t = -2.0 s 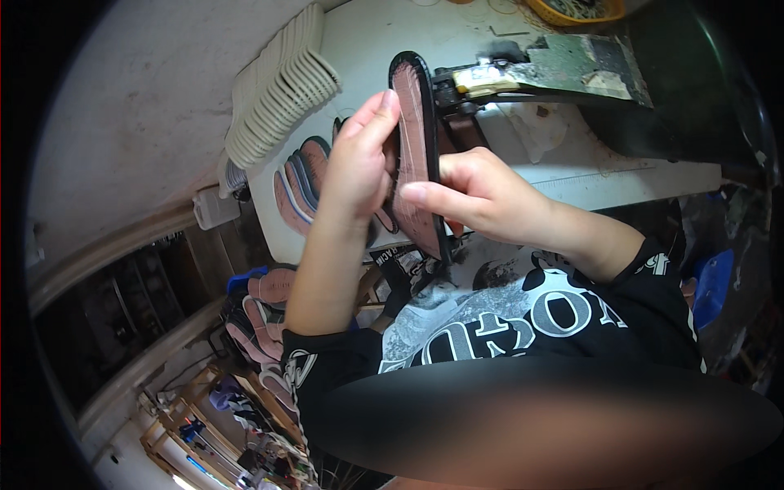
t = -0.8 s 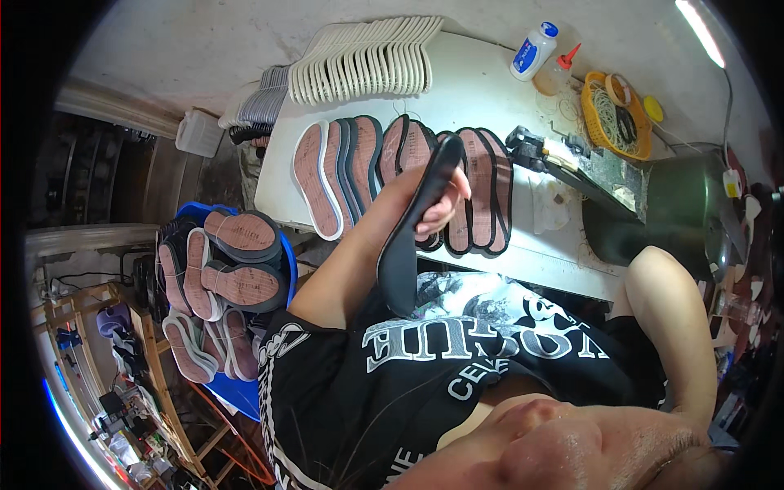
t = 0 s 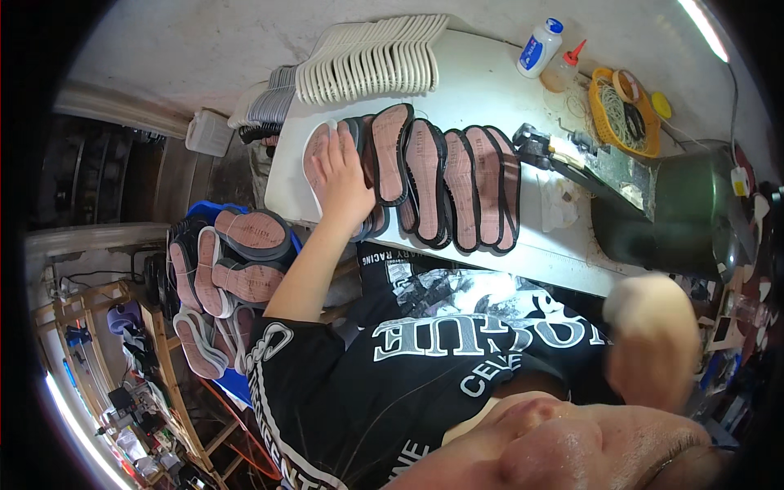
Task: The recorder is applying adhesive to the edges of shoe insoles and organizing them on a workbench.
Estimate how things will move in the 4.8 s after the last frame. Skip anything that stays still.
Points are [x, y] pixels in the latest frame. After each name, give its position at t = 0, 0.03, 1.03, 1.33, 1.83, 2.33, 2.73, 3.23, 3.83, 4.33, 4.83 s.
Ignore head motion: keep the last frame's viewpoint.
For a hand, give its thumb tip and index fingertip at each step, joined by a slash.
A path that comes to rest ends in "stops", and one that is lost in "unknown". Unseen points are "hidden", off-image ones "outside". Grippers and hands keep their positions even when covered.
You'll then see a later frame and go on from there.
pink insole with dark edging: [366, 153] [366, 153] [416, 165] [471, 163] [543, 165] [570, 132] [588, 130] [589, 111] [591, 89] [576, 86] [549, 111]
left hand: [369, 183]/[373, 134] [371, 187]/[369, 141] [418, 192]/[414, 187] [446, 128]/[441, 113] [533, 119]/[532, 108] [543, 69]/[539, 71] [565, 72]/[560, 73] [571, 56]/[564, 64] [582, 99]/[580, 82] [584, 98]/[567, 88] [581, 106]/[556, 103]
right hand: [684, 405]/[663, 420] [645, 384]/[626, 391] [424, 176]/[414, 169] [486, 186]/[463, 172] [543, 196]/[532, 193] [587, 191]/[563, 202] [597, 182]/[579, 198] [604, 148]/[578, 159] [602, 111]/[570, 110] [607, 109]/[576, 106] [608, 114]/[580, 114]

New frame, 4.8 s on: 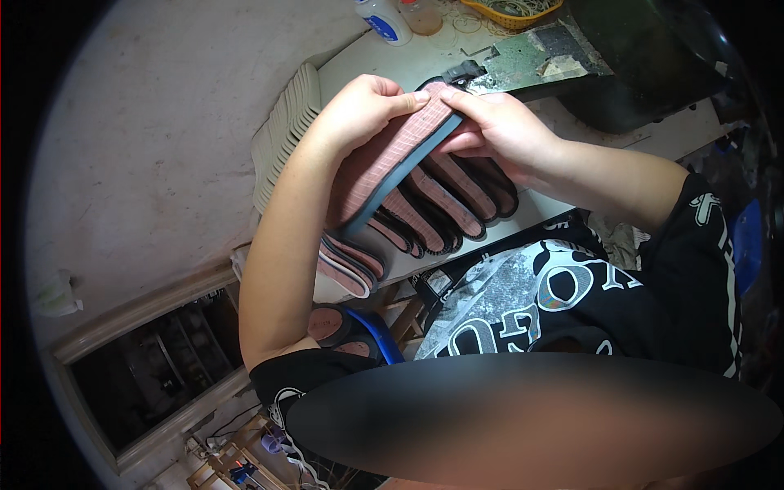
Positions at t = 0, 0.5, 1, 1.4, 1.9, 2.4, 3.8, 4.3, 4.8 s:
pink insole with dark edging: [392, 157] [475, 172] [447, 121] [438, 110] [434, 108] [413, 114] [457, 128] [366, 228] [369, 259]
pink insole with white edging: [343, 274] [343, 274] [343, 274] [343, 274] [343, 274] [343, 274] hidden [344, 296] [319, 282]
left hand: [426, 99]/[410, 117] [443, 97]/[426, 133] [412, 63]/[400, 87] [430, 98]/[419, 99] [426, 80]/[427, 52] [406, 81]/[388, 85] [438, 94]/[423, 130] [298, 236]/[309, 239] [324, 277]/[293, 296]
right hand: [446, 89]/[429, 112] [479, 141]/[469, 153] [463, 135]/[451, 139] [449, 139]/[438, 145] [436, 112]/[420, 121] [441, 80]/[422, 108] [523, 160]/[520, 179] [409, 263]/[426, 276] [412, 309]/[407, 294]

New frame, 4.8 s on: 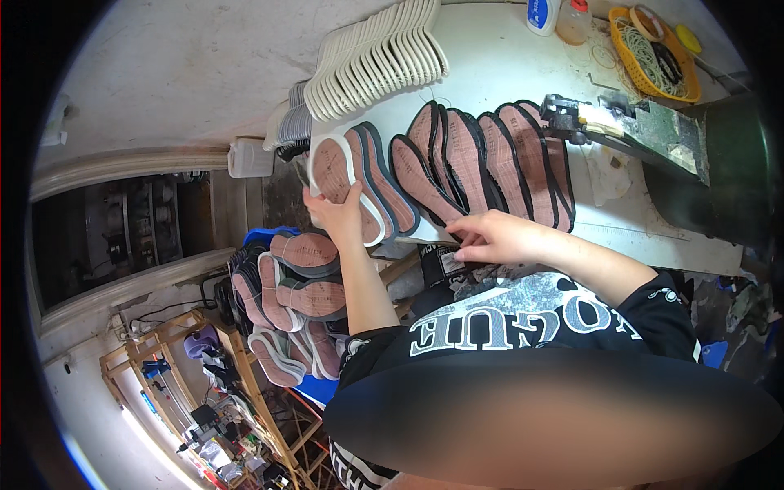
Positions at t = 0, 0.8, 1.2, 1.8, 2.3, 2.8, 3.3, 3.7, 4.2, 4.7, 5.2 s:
pink insole with dark edging: [421, 186] [444, 155] stops
pink insole with dark edging: [388, 181] [402, 181] [490, 173] [541, 175] [545, 128] [572, 116] [560, 87] [541, 91] [516, 96] [557, 169] [557, 131]
pink insole with white edging: [344, 187] [366, 174] stops
left hand: [357, 183]/[309, 189] [410, 175]/[402, 179] [498, 182]/[437, 147] [600, 129]/[597, 114] [559, 55]/[555, 48] [602, 45]/[600, 50] [604, 67]/[607, 40] [591, 59]/[574, 39] [598, 70]/[567, 63] [623, 93]/[594, 109] [602, 49]/[572, 65]
right hand: [461, 258]/[455, 240] [498, 217]/[482, 217] [544, 194]/[521, 179] [611, 186]/[587, 163] [631, 178]/[609, 206] [636, 158]/[611, 173] [622, 91]/[592, 99] [620, 75]/[584, 85] [630, 86]/[600, 95] [640, 110]/[616, 119] [630, 144]/[611, 144]

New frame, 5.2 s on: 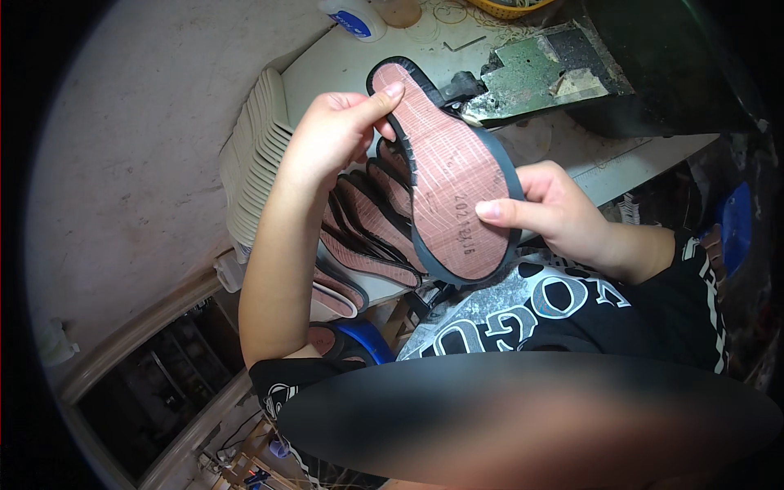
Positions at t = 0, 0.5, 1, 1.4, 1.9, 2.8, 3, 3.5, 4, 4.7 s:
pink insole with dark edging: [443, 169] [420, 143] [419, 128] [399, 119] [394, 194] [449, 167] [406, 184] [355, 309] [337, 258] [337, 258]
pink insole with dark edging: [342, 283] [342, 283] [342, 283] [342, 283] [342, 283] [342, 283] [342, 283] [323, 298] [305, 289] [428, 250]
left hand: [404, 87]/[387, 133] [419, 126]/[410, 110] [405, 110]/[367, 58] [395, 115]/[389, 83] [410, 163]/[376, 172] [419, 139]/[393, 175] [349, 153]/[361, 187] [343, 314]/[315, 316] [335, 329]/[332, 334] [361, 274]/[369, 238]
right hand: [482, 210]/[465, 214] [452, 157]/[432, 177] [432, 179]/[417, 186] [434, 126]/[405, 147] [439, 143]/[418, 173] [513, 211]/[506, 226] [455, 239]/[457, 255] [394, 323]/[370, 290] [393, 333]/[382, 317] [457, 290]/[410, 270]

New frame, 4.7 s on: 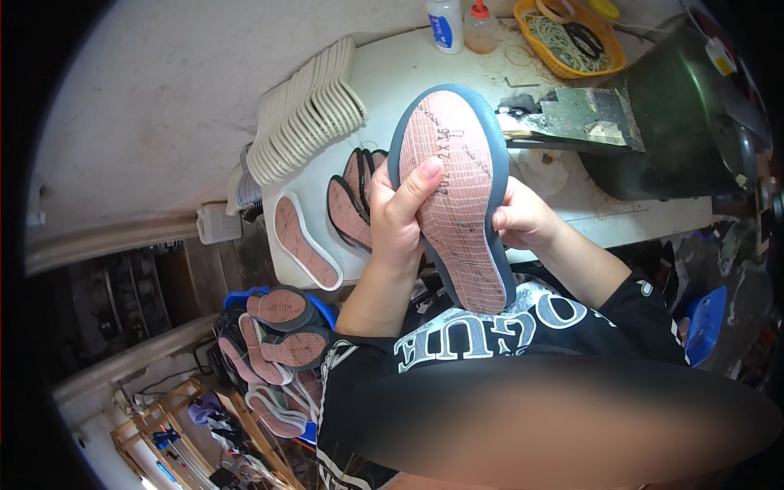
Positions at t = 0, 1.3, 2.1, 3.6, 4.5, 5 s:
pink insole with dark edging: [456, 202] [461, 161] [495, 142] [461, 97] [442, 180] [508, 173]
left hand: [427, 164]/[438, 146] [428, 88]/[443, 82] [471, 67]/[467, 67] [475, 78]/[463, 58] [487, 119]/[458, 133] [497, 105]/[458, 126]
right hand: [494, 215]/[447, 201] [554, 131]/[496, 158] [527, 115]/[507, 134] [507, 105]/[479, 113] [514, 114]/[496, 126] [532, 213]/[510, 203]

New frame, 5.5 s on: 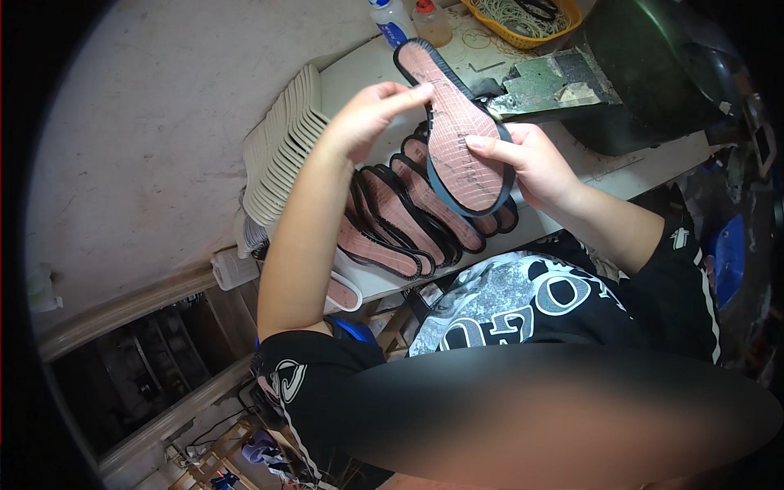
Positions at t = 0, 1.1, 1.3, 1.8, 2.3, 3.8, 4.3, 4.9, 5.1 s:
pink insole with dark edging: [456, 129] [437, 98] [431, 98] [446, 177] [502, 174] [492, 255] [478, 215] [470, 203] [465, 205]
left hand: [431, 90]/[421, 99] [430, 92]/[428, 82] [422, 91]/[413, 84] [460, 138]/[438, 154] [487, 136]/[472, 170] [513, 264]/[481, 206] [494, 230]/[469, 177] [485, 219]/[467, 169] [484, 224]/[465, 170]
right hand: [475, 142]/[460, 147] [465, 107]/[444, 127] [464, 98]/[439, 118] [497, 118]/[473, 149] [518, 177]/[503, 169] [528, 212]/[514, 187] [508, 181]/[506, 161] [507, 156]/[510, 156] [509, 169]/[503, 160]

